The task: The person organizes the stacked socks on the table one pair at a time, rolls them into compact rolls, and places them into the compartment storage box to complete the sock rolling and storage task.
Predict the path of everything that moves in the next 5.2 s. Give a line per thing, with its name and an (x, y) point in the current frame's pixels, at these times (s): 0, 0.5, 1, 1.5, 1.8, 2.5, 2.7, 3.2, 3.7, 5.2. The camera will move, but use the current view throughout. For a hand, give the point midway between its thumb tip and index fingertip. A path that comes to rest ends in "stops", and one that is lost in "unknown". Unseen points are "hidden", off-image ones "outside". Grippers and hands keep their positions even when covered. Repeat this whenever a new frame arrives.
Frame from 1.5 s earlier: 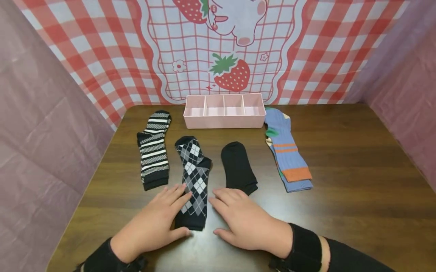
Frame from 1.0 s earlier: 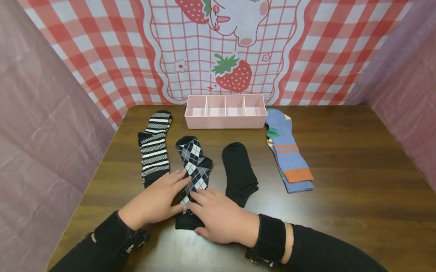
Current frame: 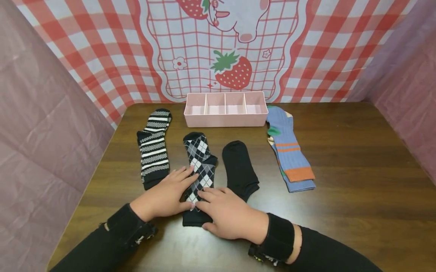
black and grey argyle socks: (202, 178) (210, 175) (220, 173) stops
black ankle socks: (240, 170) (244, 168) (253, 166) stops
right hand: (203, 214) (211, 211) (220, 209) (224, 209) (225, 210) (226, 209) (227, 209) (226, 211) (226, 207) (228, 198)

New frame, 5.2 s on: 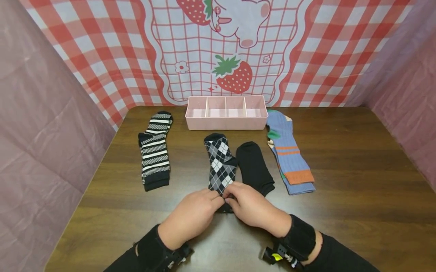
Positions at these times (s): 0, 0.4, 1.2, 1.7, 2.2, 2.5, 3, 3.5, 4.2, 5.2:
black and grey argyle socks: (221, 174) (222, 174) (221, 176) (222, 177) (219, 178) (219, 178) (219, 180) (219, 181) (218, 183) (218, 185)

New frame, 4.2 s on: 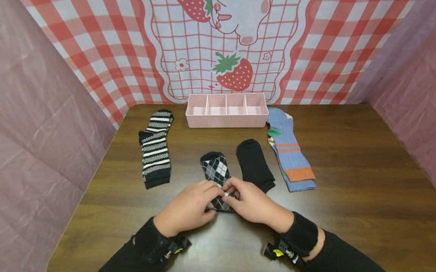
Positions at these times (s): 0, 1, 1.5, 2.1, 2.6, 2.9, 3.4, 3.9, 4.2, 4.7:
black and grey argyle socks: (219, 181) (219, 183) (219, 183) (222, 187) (222, 187) (223, 189) (222, 193) stops
left hand: (223, 202) (222, 196) (221, 195) (224, 199) (221, 194) (221, 193) (220, 194) (221, 195) (224, 199) (222, 194)

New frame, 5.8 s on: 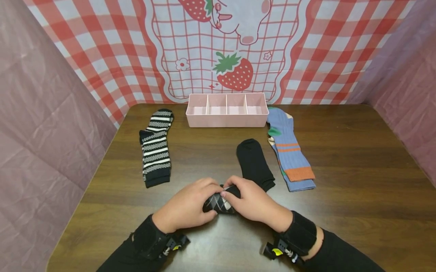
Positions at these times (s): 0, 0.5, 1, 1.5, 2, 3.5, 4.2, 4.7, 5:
black and grey argyle socks: (221, 200) (221, 196) (221, 195) (221, 196) (221, 194) (229, 194) (229, 196) stops
left hand: (225, 201) (223, 196) (222, 194) (222, 193) (217, 195) (225, 192) (224, 197) (202, 140) (193, 118)
right hand: (226, 190) (225, 193) (224, 193) (225, 190) (228, 184) (234, 188) (235, 192) stops

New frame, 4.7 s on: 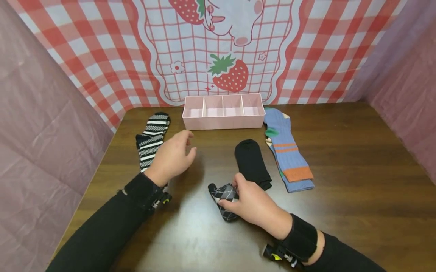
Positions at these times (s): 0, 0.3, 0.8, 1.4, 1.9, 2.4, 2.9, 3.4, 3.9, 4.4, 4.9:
black and grey argyle socks: (225, 199) (226, 200) (227, 199) (227, 197) (226, 197) (222, 199) (218, 162) (195, 109) (190, 99) (186, 97) hidden
left hand: (198, 143) (189, 121) (189, 102) (190, 106) (191, 107) (190, 106) (190, 107) (190, 107) (190, 107) (192, 105) (195, 110)
right hand: (230, 195) (231, 196) (231, 196) (231, 195) (230, 195) (229, 203) (226, 161) (205, 104) (204, 92) (198, 96) (193, 107)

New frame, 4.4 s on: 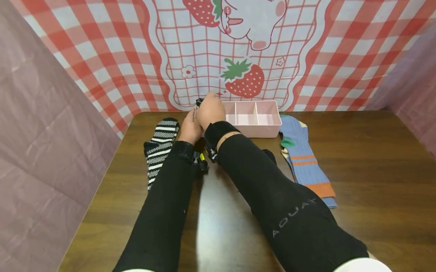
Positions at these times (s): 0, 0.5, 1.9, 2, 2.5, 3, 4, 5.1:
black and grey argyle socks: (199, 104) hidden (213, 121) stops
black ankle socks: (269, 156) (269, 156) (269, 156) (269, 156) (269, 156) (265, 186) (257, 186) (235, 196)
left hand: (203, 111) (205, 116) (205, 100) (211, 97) (260, 135) (269, 165) (257, 179) (233, 191)
right hand: (210, 102) (204, 112) (223, 129) (235, 135) (277, 187) (279, 203) (273, 212) (252, 222)

